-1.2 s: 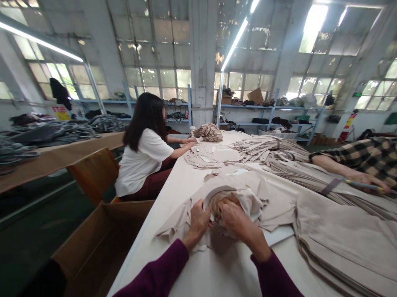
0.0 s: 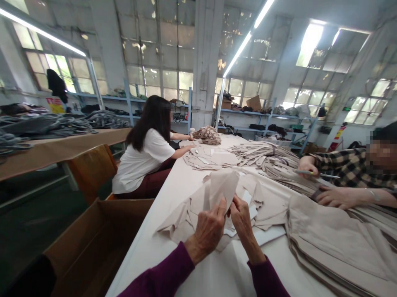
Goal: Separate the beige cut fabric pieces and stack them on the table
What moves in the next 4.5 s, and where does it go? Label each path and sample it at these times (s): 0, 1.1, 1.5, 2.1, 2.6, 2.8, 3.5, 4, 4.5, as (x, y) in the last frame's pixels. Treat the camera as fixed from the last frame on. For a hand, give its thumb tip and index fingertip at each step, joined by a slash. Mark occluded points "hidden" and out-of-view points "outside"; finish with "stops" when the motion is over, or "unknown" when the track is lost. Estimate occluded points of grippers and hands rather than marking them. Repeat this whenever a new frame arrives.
beige fabric piece with white strip: (222, 195) (219, 201) (267, 186) (316, 172) (347, 233) (342, 233) (340, 232) (348, 243) (320, 243)
left hand: (220, 214)/(224, 198) (224, 226)/(230, 218) (225, 226)/(224, 211) (225, 236)/(230, 235) (241, 239)/(245, 240) (284, 244)/(285, 241) unknown
right hand: (229, 200)/(225, 205) (223, 204)/(227, 220) unknown

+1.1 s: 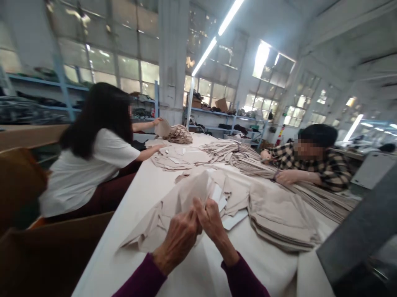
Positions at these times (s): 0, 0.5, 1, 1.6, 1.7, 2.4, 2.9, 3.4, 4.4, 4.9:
beige fabric piece with white strip: (194, 196) (234, 178) (267, 163) (286, 204) (283, 205) (282, 205) (286, 211) (271, 216) (276, 213) (279, 212)
left hand: (199, 220)/(204, 211) (200, 220)/(198, 206) (201, 229)/(205, 228) (215, 227)/(218, 228) (247, 223)/(248, 220) unknown

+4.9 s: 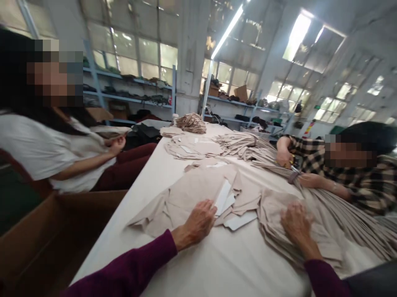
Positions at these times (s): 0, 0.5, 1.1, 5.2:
beige fabric piece with white strip: (293, 221) (278, 212) stops
beige fabric piece with white strip: (198, 194) (198, 192) (200, 185) (201, 201)
left hand: (213, 219)/(216, 214) (202, 223)/(205, 212) (212, 190)/(212, 197) (201, 186)/(201, 187)
right hand: (283, 209)/(287, 204) (224, 192)/(224, 195) (217, 190)/(214, 192) (200, 204)/(201, 208)

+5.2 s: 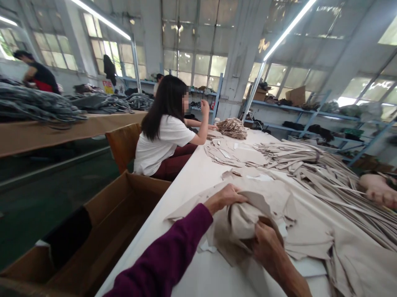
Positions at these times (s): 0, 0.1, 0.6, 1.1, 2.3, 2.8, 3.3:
beige fabric piece with white strip: (247, 221) (238, 220) (277, 232) (263, 218) (269, 215) (288, 226) (280, 213)
left hand: (248, 202)/(247, 204) (242, 198)/(242, 202) (290, 242)/(278, 232) (256, 203)/(258, 202) (256, 210)/(256, 212) (275, 237)/(281, 222) (287, 227)/(276, 217)
right hand: (247, 226)/(247, 232) (257, 226)/(256, 232) (295, 219)/(298, 229) (284, 213)/(283, 211) (271, 214)/(269, 211) unknown

